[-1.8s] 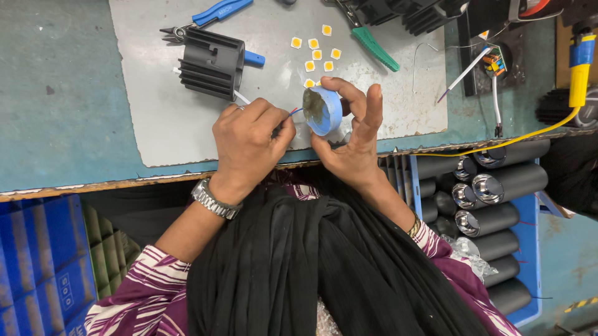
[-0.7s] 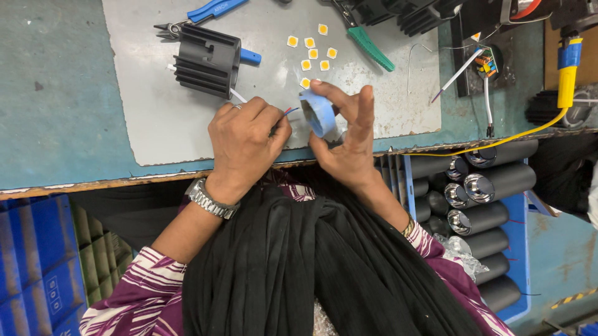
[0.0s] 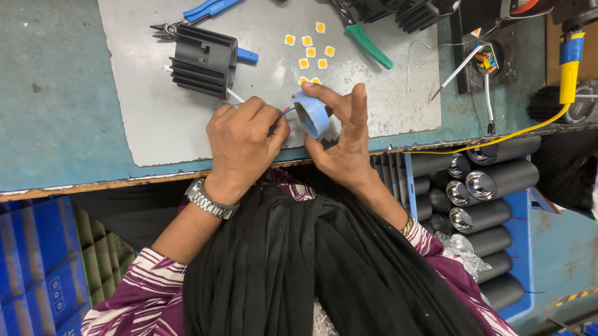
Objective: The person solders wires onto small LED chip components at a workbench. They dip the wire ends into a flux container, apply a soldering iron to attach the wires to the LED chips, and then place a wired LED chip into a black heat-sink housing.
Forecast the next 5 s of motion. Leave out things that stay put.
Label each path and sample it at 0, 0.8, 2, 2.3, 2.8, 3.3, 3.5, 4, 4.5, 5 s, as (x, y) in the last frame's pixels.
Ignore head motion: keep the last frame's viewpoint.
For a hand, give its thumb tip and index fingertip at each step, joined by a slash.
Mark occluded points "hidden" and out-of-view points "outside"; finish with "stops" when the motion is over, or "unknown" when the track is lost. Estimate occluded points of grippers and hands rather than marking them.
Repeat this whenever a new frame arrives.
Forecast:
small blue flux cup: (311, 114) (315, 111) (349, 111) (341, 116) (340, 115) (331, 124) (333, 125) (356, 118) (330, 120) (402, 103)
white cable with red and blue wires: (240, 100) (239, 100) (246, 103) (247, 103) (251, 94) stops
left hand: (283, 117)/(274, 121) (282, 116)/(274, 121) (285, 120)/(282, 119) (288, 119)/(283, 119) (289, 119)/(283, 119) (293, 118)/(286, 118) (295, 117)/(286, 118) (293, 117)/(286, 117) stops
right hand: (309, 126)/(363, 84) (314, 121)/(369, 77) (333, 133)/(417, 82) (327, 138)/(409, 86) (329, 138)/(407, 79) (324, 144)/(400, 82) (326, 147)/(405, 82) (346, 141)/(430, 77) (320, 145)/(390, 76) (378, 116)/(458, 79)

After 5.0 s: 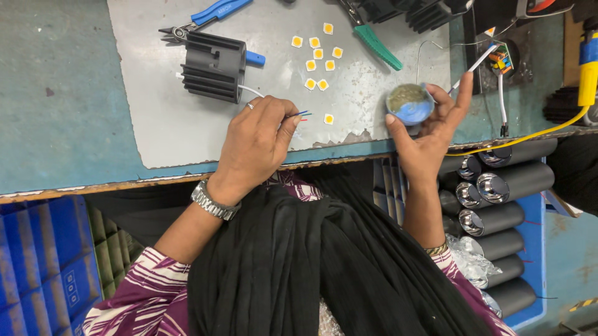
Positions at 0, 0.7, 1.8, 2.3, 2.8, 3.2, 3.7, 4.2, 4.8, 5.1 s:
small blue flux cup: (410, 104) (414, 103) (414, 103) (414, 103) (414, 103) (411, 102) (380, 83) stops
yellow and blue soldering iron: (590, 56) hidden hidden hidden (562, 210) (475, 132) (522, 159) (543, 130) (544, 123) (525, 108)
white cable with red and blue wires: (260, 94) (259, 99) (251, 113) (254, 110) (257, 108) (246, 111) stops
left hand: (300, 119)/(291, 114) (291, 132)/(289, 125) (280, 141)/(276, 138) (283, 138)/(279, 138) (287, 139)/(281, 136) (275, 141)/(273, 139) stops
right hand: (386, 117)/(469, 79) (329, 126)/(346, 93) (494, 118)/(523, 99) unknown

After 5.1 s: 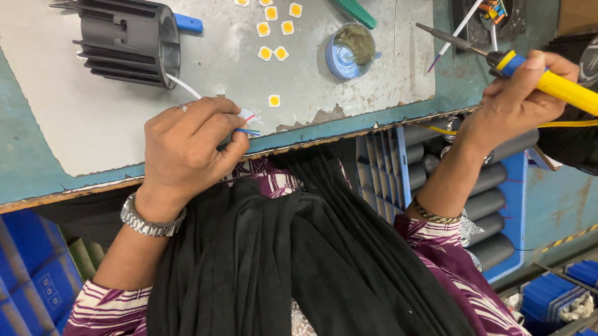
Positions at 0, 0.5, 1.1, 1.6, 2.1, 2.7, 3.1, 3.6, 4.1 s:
yellow and blue soldering iron: (514, 66) (509, 62) (509, 63) (507, 65) (507, 108) (435, 112) (418, 110) (404, 108) (407, 111)
white cable with red and blue wires: (194, 93) (196, 93) (196, 93) (197, 93) (216, 84) (236, 84) (241, 84) stops
left hand: (238, 125)/(236, 125) (241, 126)/(236, 126) (241, 126)/(237, 125) (241, 125)/(238, 125) (260, 123)/(250, 118) (274, 118)/(271, 98) (278, 117)/(271, 102) stops
right hand: (541, 59)/(532, 61) (533, 54)/(526, 57) (534, 54)/(530, 58) (532, 55)/(526, 61) (536, 107)/(531, 100) (454, 109)/(457, 100) (435, 111)/(439, 96) (413, 109)/(427, 92) (416, 112)/(429, 97)

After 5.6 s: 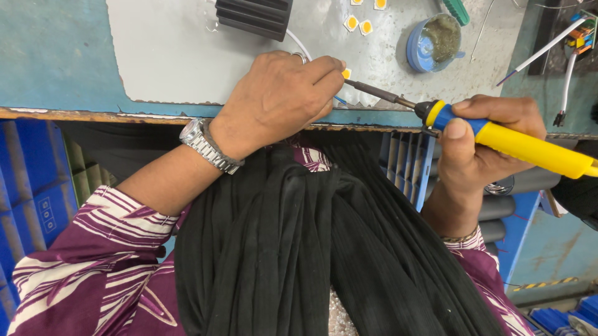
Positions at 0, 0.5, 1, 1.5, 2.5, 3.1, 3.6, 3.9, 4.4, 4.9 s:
yellow and blue soldering iron: (450, 118) (454, 118) (454, 119) (470, 117) (414, 51) (381, 56) (386, 41) (384, 37) (383, 32) (378, 35)
white cable with red and blue wires: (305, 49) (305, 50) (306, 50) (305, 49) (327, 78) (287, 13) (281, 13) (282, 17) (289, 24) (287, 25)
yellow and white LED chip: (347, 74) (347, 74) (347, 74) (347, 74) (345, 88) (341, 94) (336, 91) (337, 87) (338, 80) (336, 80)
left hand: (330, 92)/(329, 78) (331, 90)/(329, 79) (331, 89)/(329, 78) (331, 91)/(332, 76) (315, 79)/(308, 77) (320, 70)/(309, 72) (320, 73)/(321, 66) (319, 80)/(325, 70) (326, 92)/(334, 84) (319, 90)/(326, 84)
right hand: (454, 121)/(475, 108) (458, 123)/(479, 113) (460, 128)/(481, 113) (481, 121)/(510, 103) (389, 79)/(402, 67) (357, 83)/(366, 72) (337, 84)/(370, 56) (335, 80)/(366, 50) (338, 74)/(367, 46) (338, 75)/(364, 45)

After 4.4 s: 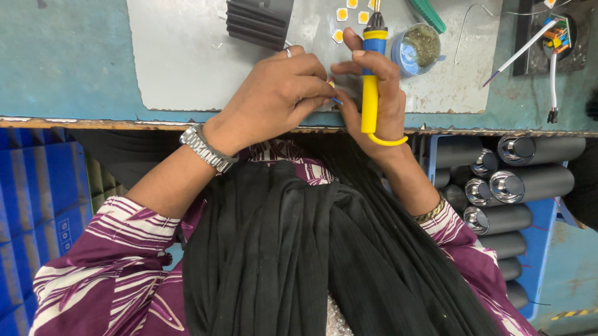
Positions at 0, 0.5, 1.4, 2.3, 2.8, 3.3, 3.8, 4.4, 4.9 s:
yellow and blue soldering iron: (374, 47) (369, 50) (371, 51) (375, 55) (383, 57) (383, 58) (443, 117) (486, 146) (442, 133)
white cable with red and blue wires: (288, 45) (286, 45) (288, 45) (299, 50) (303, 51) (301, 52) (297, 49) (296, 41) (297, 40)
left hand: (325, 104)/(332, 95) (318, 102)/(325, 95) (316, 103)/(321, 96) (312, 101)/(309, 95) (315, 101)/(310, 97) (314, 104)/(311, 96) (310, 98)/(311, 93) (314, 95)/(312, 94) (316, 96)/(313, 95)
right hand: (336, 88)/(359, 59) (336, 89)/(357, 59) (333, 91)/(358, 64) (331, 92)/(361, 65) (336, 95)/(367, 71) (333, 97)/(367, 70) (421, 134)/(453, 107) (499, 145)/(504, 125) (439, 131)/(445, 121)

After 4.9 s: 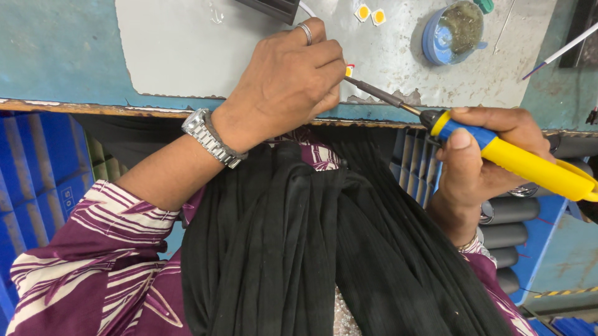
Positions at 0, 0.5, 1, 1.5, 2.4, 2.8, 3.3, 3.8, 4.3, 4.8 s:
yellow and blue soldering iron: (462, 132) (465, 134) (463, 128) (449, 129) (589, 132) (591, 110) (593, 105) (593, 108) (592, 109) (589, 113)
white cable with red and blue wires: (309, 11) (306, 12) (306, 12) (307, 12) (299, 13) stops
yellow and white LED chip: (349, 71) (346, 70) (346, 71) (347, 72) (338, 72) stops
right hand: (460, 130)/(467, 117) (470, 129)/(475, 115) (470, 121)/(469, 115) (450, 119)/(456, 116) outside outside outside outside outside outside

